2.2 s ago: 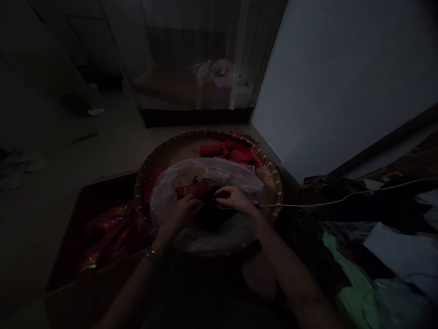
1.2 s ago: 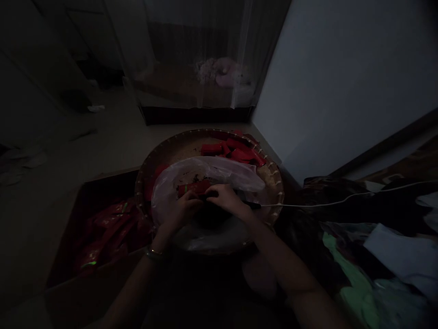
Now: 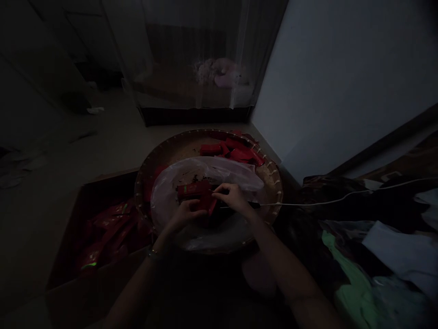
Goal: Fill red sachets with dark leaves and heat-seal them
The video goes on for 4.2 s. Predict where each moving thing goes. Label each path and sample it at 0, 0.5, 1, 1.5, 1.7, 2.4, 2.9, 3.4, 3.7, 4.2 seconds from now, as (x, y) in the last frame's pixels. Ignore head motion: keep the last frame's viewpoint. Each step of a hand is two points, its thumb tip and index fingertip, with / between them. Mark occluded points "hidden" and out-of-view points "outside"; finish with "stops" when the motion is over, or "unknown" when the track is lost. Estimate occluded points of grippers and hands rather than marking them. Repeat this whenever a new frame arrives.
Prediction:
red sachet: (207, 205) (210, 210) (207, 204) (206, 203) (210, 206) (215, 211) (216, 209) (215, 213) (213, 207) (215, 214)
black corded heat sealer: (246, 202) (246, 202) (236, 201) (235, 197) (235, 196) (232, 196) (234, 194) (231, 198) (234, 193) (245, 203)
left hand: (207, 212)/(207, 205) (210, 224)/(210, 218) (205, 221)/(205, 215) (205, 220)/(207, 214) (210, 224)/(212, 216) (214, 227)/(216, 219) (213, 227)/(215, 221) (213, 227)/(215, 220) (210, 225)/(212, 218) (212, 229)/(213, 223)
right hand: (212, 194)/(212, 192) (210, 193)/(211, 197) (225, 194)/(225, 194) (233, 204)/(232, 193) (230, 203)/(229, 194) (227, 201)/(225, 194) (230, 199)/(228, 192) (226, 202)/(225, 196) (231, 197)/(230, 191) (215, 196)/(215, 199)

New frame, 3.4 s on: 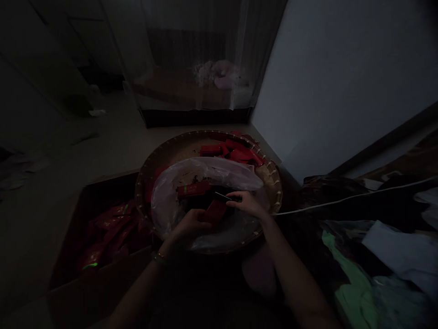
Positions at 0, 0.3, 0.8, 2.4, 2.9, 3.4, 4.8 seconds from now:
red sachet: hidden hidden hidden hidden (202, 203) (203, 205) (206, 211)
black corded heat sealer: (230, 198) (233, 194) (244, 203) hidden (237, 198) stops
right hand: (226, 203)/(224, 197) (230, 198)/(229, 192) (214, 196)/(214, 199) unknown

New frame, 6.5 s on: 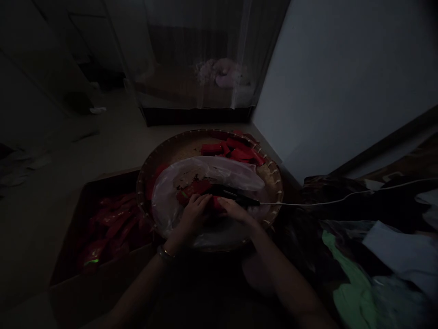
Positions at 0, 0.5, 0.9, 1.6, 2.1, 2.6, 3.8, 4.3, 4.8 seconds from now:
red sachet: (214, 202) (206, 203) (199, 204) (196, 203) (196, 202) (196, 202) (197, 204) stops
left hand: (208, 211)/(213, 196) (206, 211)/(208, 199) (203, 208)/(202, 197) (202, 206)/(200, 196) (202, 205)/(199, 196) (201, 205)/(199, 195) (202, 207)/(200, 196) stops
right hand: (216, 198)/(210, 198) (230, 191)/(222, 198) (231, 214)/(224, 199) (220, 216)/(211, 207) (212, 228)/(204, 213) (217, 222)/(211, 203) (227, 193)/(223, 191) (226, 207)/(220, 192) (220, 203)/(206, 194)

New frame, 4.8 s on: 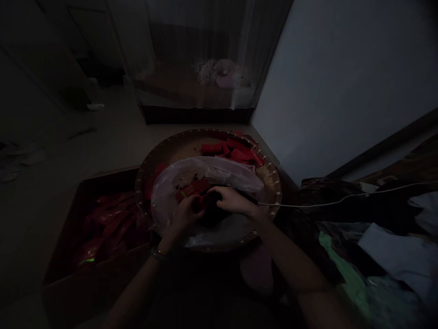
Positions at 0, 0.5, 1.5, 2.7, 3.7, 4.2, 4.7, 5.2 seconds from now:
red sachet: (197, 205) (198, 204) (199, 205) (213, 202) (209, 206) (207, 203) (208, 204) (213, 211)
black corded heat sealer: (245, 197) (245, 197) (245, 197) (245, 197) (245, 197) (234, 194) (234, 191) (230, 198)
left hand: (203, 209)/(201, 197) (203, 210)/(201, 197) (205, 209)/(201, 196) (208, 216)/(209, 207) (213, 214)/(213, 210) (210, 214)/(208, 207) (210, 216)/(209, 207) (216, 222)/(218, 214)
right hand: (219, 203)/(205, 194) (213, 201)/(200, 193) (213, 199)/(210, 195) (213, 205)/(212, 205) (211, 206)/(210, 207) (232, 199)/(230, 189) (230, 198)/(229, 191) (224, 203)/(221, 194)

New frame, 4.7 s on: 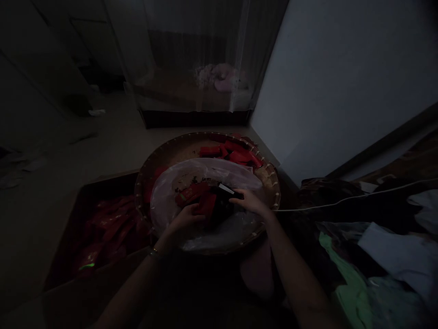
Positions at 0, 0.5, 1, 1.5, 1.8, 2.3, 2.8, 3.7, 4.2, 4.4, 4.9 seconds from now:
red sachet: (207, 207) (212, 213) (214, 208) (213, 211) (213, 210) (213, 211) (209, 205) (201, 196) hidden hidden hidden
black corded heat sealer: (232, 193) (227, 200) (232, 190) (226, 196) (225, 198) (225, 198) (230, 196) (238, 207) stops
left hand: (209, 218)/(208, 209) (215, 225)/(217, 216) (214, 225)/(214, 223) (214, 225)/(215, 222) (213, 225)/(215, 222) (213, 225)/(214, 222) (207, 216)/(206, 216) (202, 208)/(200, 205) unknown
right hand: (229, 200)/(228, 193) (223, 205)/(220, 196) (228, 197)/(226, 191) (224, 203)/(223, 195) (224, 203)/(222, 196) (224, 203)/(222, 197) (229, 203)/(229, 193) (229, 186)/(219, 191) (221, 215)/(221, 196) (226, 214)/(223, 199) (215, 199)/(214, 185)

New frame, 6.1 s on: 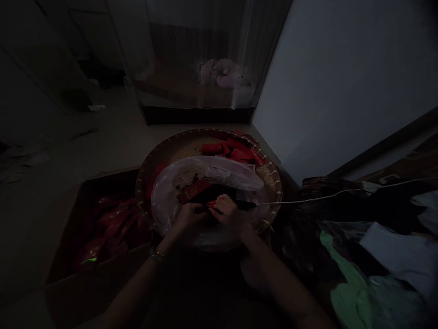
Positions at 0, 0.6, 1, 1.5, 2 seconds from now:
red sachet: (209, 207) (212, 205) (210, 206) (198, 204) (188, 199)
left hand: (208, 214)/(207, 218) (202, 198)/(207, 205) (208, 217)/(212, 199) (201, 209)/(200, 197) (195, 202)/(188, 191)
right hand: (210, 208)/(212, 212) (211, 208)/(205, 205) (213, 204)/(204, 205) (227, 193)/(223, 189) (214, 196)/(208, 191)

